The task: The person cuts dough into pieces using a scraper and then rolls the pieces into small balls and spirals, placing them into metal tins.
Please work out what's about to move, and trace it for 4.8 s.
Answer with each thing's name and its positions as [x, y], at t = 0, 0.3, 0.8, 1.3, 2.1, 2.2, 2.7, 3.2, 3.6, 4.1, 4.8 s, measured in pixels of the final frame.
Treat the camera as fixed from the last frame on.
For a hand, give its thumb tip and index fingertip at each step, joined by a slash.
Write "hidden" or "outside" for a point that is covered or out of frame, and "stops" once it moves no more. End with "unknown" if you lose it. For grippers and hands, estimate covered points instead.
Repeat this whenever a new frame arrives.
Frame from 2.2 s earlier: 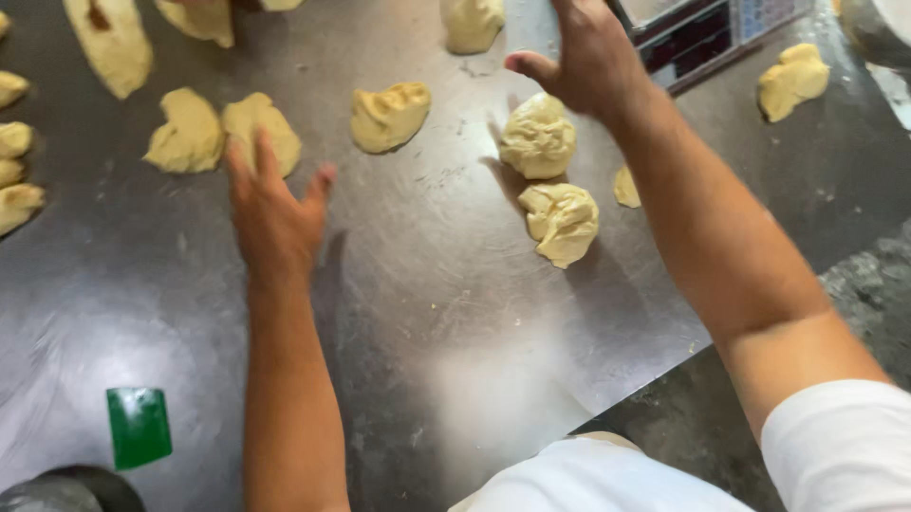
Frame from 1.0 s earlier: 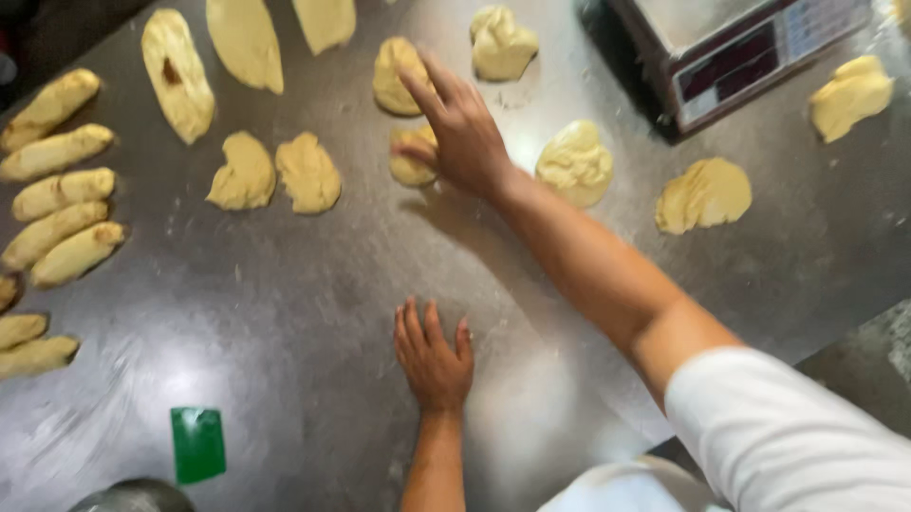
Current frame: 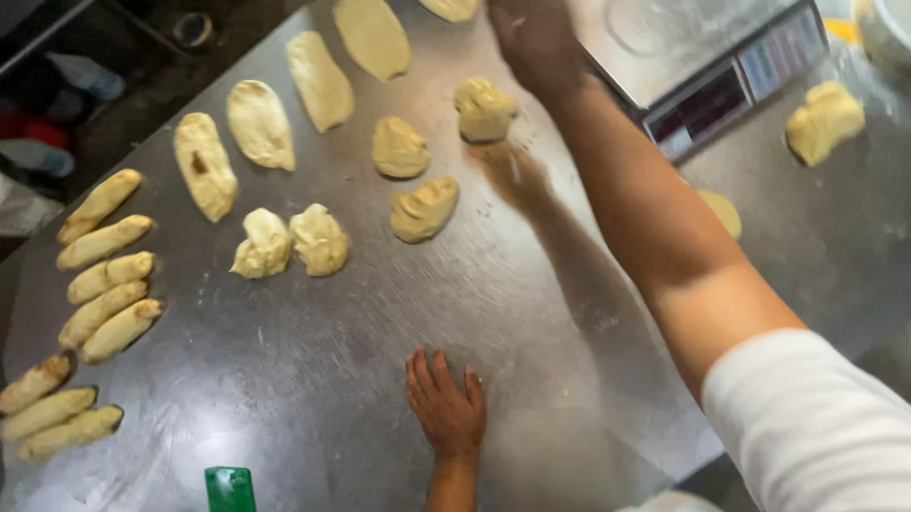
dough lump: [720, 213] [720, 213] [666, 184] [420, 394] [388, 284] stops
rolled dough log: outside outside outside outside outside outside outside [398, 495] [418, 497] outside [459, 443]
left hand: [468, 368]/[435, 351] [475, 364]/[442, 346] [476, 359]/[443, 345] [480, 432]/[451, 413] outside outside outside outside/[338, 509] outside outside outside/[360, 508]
right hand: [489, 50]/[493, 12] [572, 214]/[607, 154] [647, 183]/[663, 169] outside/[409, 458] outside outside outside outside/[359, 489] outside/[376, 486] outside outside/[407, 475]

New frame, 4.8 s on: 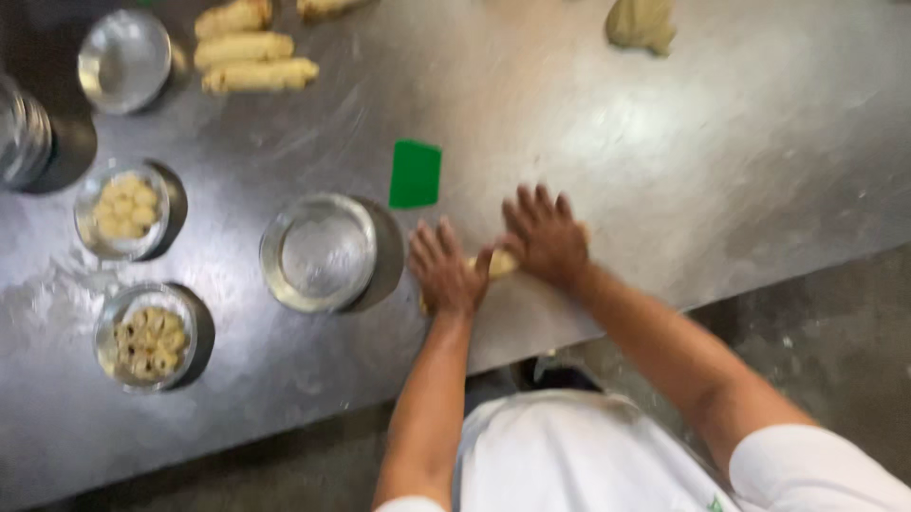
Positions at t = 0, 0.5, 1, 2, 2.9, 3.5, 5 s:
rolled dough log: [498, 263] [538, 292] [538, 292] [553, 301] [560, 299] stops
green plastic dough scraper: [416, 174] [420, 176] [592, 257] [541, 282] [513, 292] [487, 298] [598, 282]
left hand: [494, 259]/[445, 229] [454, 208]/[407, 176] [542, 251]/[550, 243] [546, 313]/[537, 283] [520, 323]/[515, 302] [502, 332]/[495, 312] [577, 319]/[572, 289]
right hand: [503, 253]/[509, 211] [619, 263]/[627, 241] [576, 262]/[574, 223] [558, 308]/[563, 288] [530, 315]/[539, 302] [510, 319]/[518, 301] [604, 312]/[613, 291]

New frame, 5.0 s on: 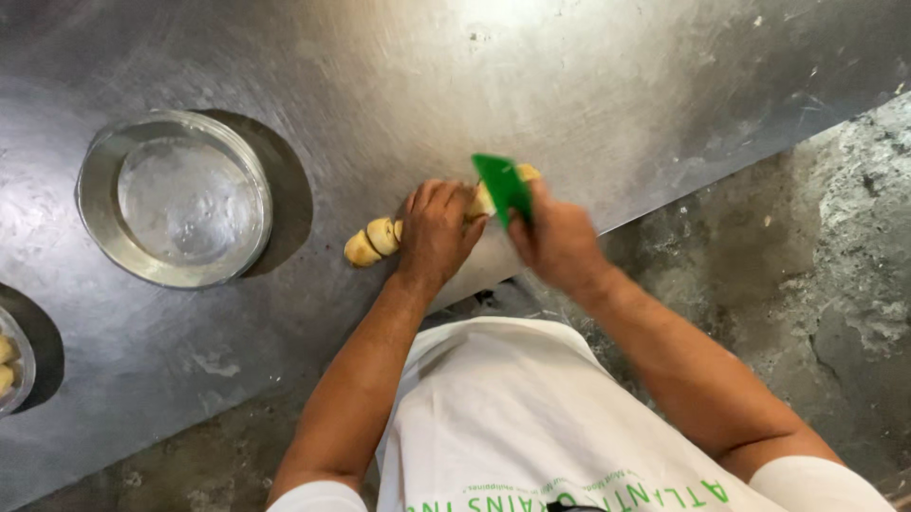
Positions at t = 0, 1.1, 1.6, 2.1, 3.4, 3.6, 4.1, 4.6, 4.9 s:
green plastic dough scraper: [503, 188] [603, 127] [611, 156] [598, 142] [626, 92] stops
spiral dough slice: hidden hidden hidden hidden [326, 242] [226, 274] [167, 215] [183, 209] [166, 221]
spiral dough slice: hidden hidden hidden hidden [350, 225] [359, 202] [263, 216] [218, 208] [220, 216]
left hand: [479, 226]/[473, 191] [415, 207]/[397, 171] [323, 222]/[313, 211] unknown
right hand: [509, 216]/[520, 190] [598, 135]/[610, 117] [599, 166]/[607, 162] [589, 152]/[601, 148] [367, 237]/[334, 209] [375, 217]/[350, 186] [287, 233]/[244, 194] [251, 228]/[194, 176] [420, 195]/[389, 155]

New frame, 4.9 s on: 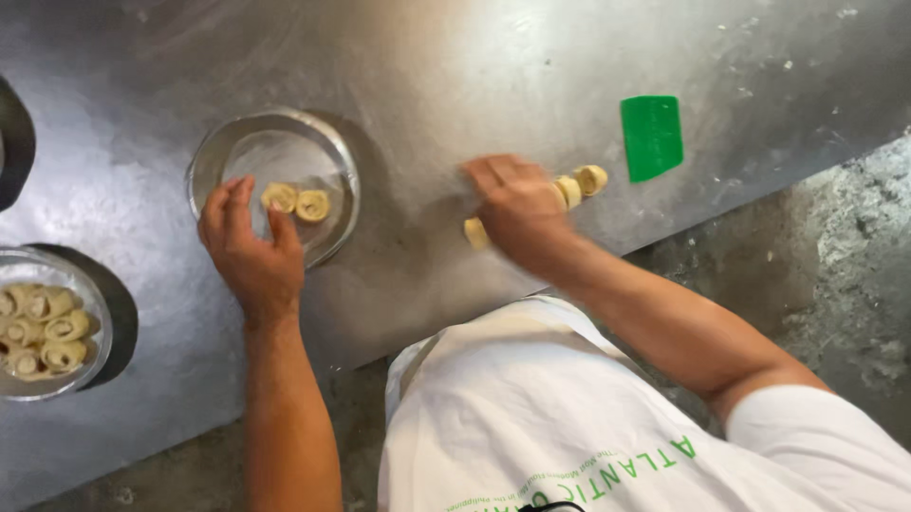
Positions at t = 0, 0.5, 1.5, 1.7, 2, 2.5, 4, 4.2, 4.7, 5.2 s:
spiral dough slice: [477, 232] [422, 229] [328, 225] [302, 213] [302, 213] [302, 213] [302, 213] [302, 213] hidden hidden
spiral dough slice: [591, 179] [607, 177] [313, 197] [350, 187] [350, 187] [350, 187] [350, 187] [350, 187] hidden hidden
spiral dough slice: hidden [505, 223] [505, 223] [505, 223] [523, 219] [409, 224] [273, 213] [273, 213] hidden hidden
spiral dough slice: hidden [574, 202] [574, 202] [574, 202] [584, 197] [587, 170] [308, 158] [308, 158] hidden hidden
spiral dough slice: hidden [555, 230] [555, 230] [555, 230] [555, 230] [555, 230] [569, 224] [547, 229] [231, 219] [244, 203]
spiral dough slice: hidden [578, 221] [578, 221] [578, 221] [578, 221] [578, 221] [578, 213] [569, 204] [305, 181] [291, 179]
left hand: [285, 207]/[260, 180] [483, 233]/[478, 223] [348, 238]/[303, 210] [393, 239]/[355, 207] [523, 240]/[521, 203] [421, 232]/[395, 188] [548, 232]/[550, 200] [531, 215]/[524, 196] [297, 197]/[243, 171] [314, 200]/[269, 170]
right hand: [487, 210]/[470, 173] [591, 190]/[595, 167] [381, 185]/[339, 157] [520, 168]/[502, 133] [589, 219]/[577, 177] [584, 192]/[582, 160] [579, 230]/[563, 187] [568, 216]/[559, 186] [355, 184]/[334, 146] [339, 183]/[309, 164]

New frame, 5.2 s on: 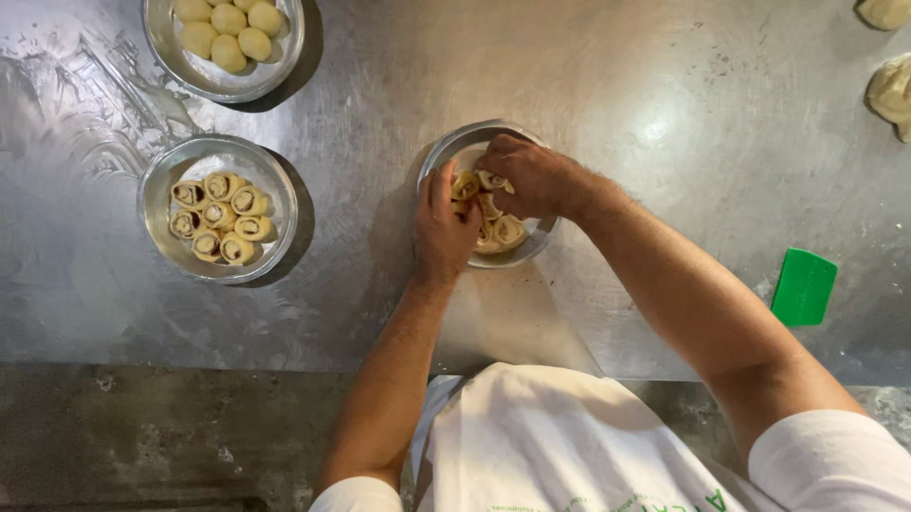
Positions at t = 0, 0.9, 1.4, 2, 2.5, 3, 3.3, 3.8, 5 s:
green plastic dough scraper: [804, 287] [804, 287] [804, 287] [804, 287] [804, 287] [804, 287] [804, 287] [804, 287] [682, 318]
round metal tin: [488, 193] [509, 190] [425, 40] [385, 35] stops
rolled dough log: hidden hidden outside outside [559, 235] [658, 272] [652, 304] [641, 305] [633, 310]
left hand: [470, 200]/[451, 159] [437, 203]/[426, 189] [369, 219]/[369, 209] [271, 274]/[278, 267] [496, 220]/[508, 212] [641, 274]/[643, 231] [643, 318]/[640, 278] [598, 314]/[594, 273] [596, 324]/[606, 273]
right hand: [500, 195]/[480, 167] [571, 175]/[581, 177] [507, 56]/[520, 63] outside [614, 240]/[604, 224] [678, 271]/[703, 233] [649, 321]/[671, 285] [716, 306]/[730, 298] [661, 331]/[681, 315]

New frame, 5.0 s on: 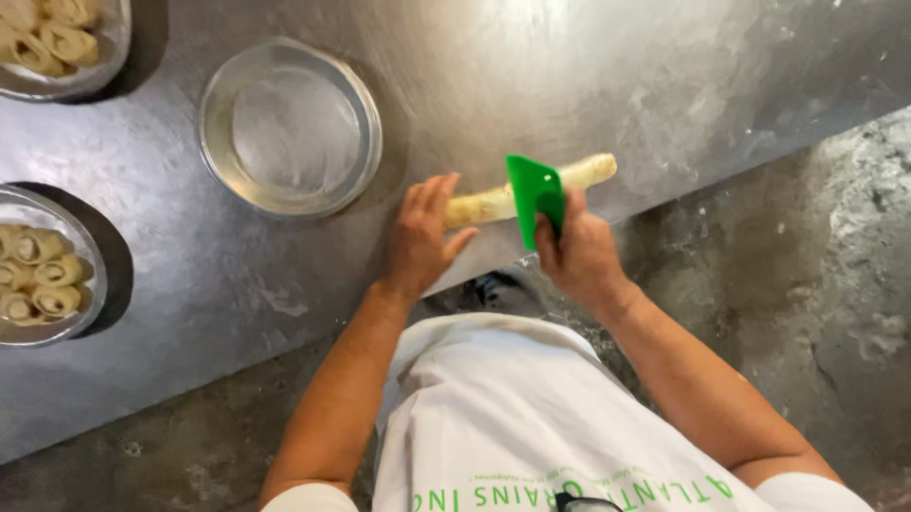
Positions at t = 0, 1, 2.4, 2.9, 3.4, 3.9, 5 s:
green plastic dough scraper: [535, 196] [531, 194] [562, 159] [619, 163] [628, 44] [582, 40] [582, 40]
rolled dough log: [505, 201] [498, 206] [516, 193] [486, 203] [489, 196] hidden hidden
spiral dough slice: hidden hidden [452, 211] [452, 211] [416, 218] [306, 226] [236, 145]
spiral dough slice: hidden hidden [437, 206] [437, 206] [437, 206] [419, 182] [288, 158]
left hand: [475, 231]/[458, 175] [463, 237]/[451, 195] [537, 206]/[534, 182] [567, 191]/[574, 161] [443, 235]/[408, 178] [346, 223]/[320, 183] [271, 151]/[250, 115]
right hand: [531, 215]/[544, 189] [531, 208]/[540, 182] [548, 197]/[563, 166] [597, 191]/[614, 173] [577, 93]/[614, 65] [416, 201]/[407, 174] [401, 170]/[378, 128]

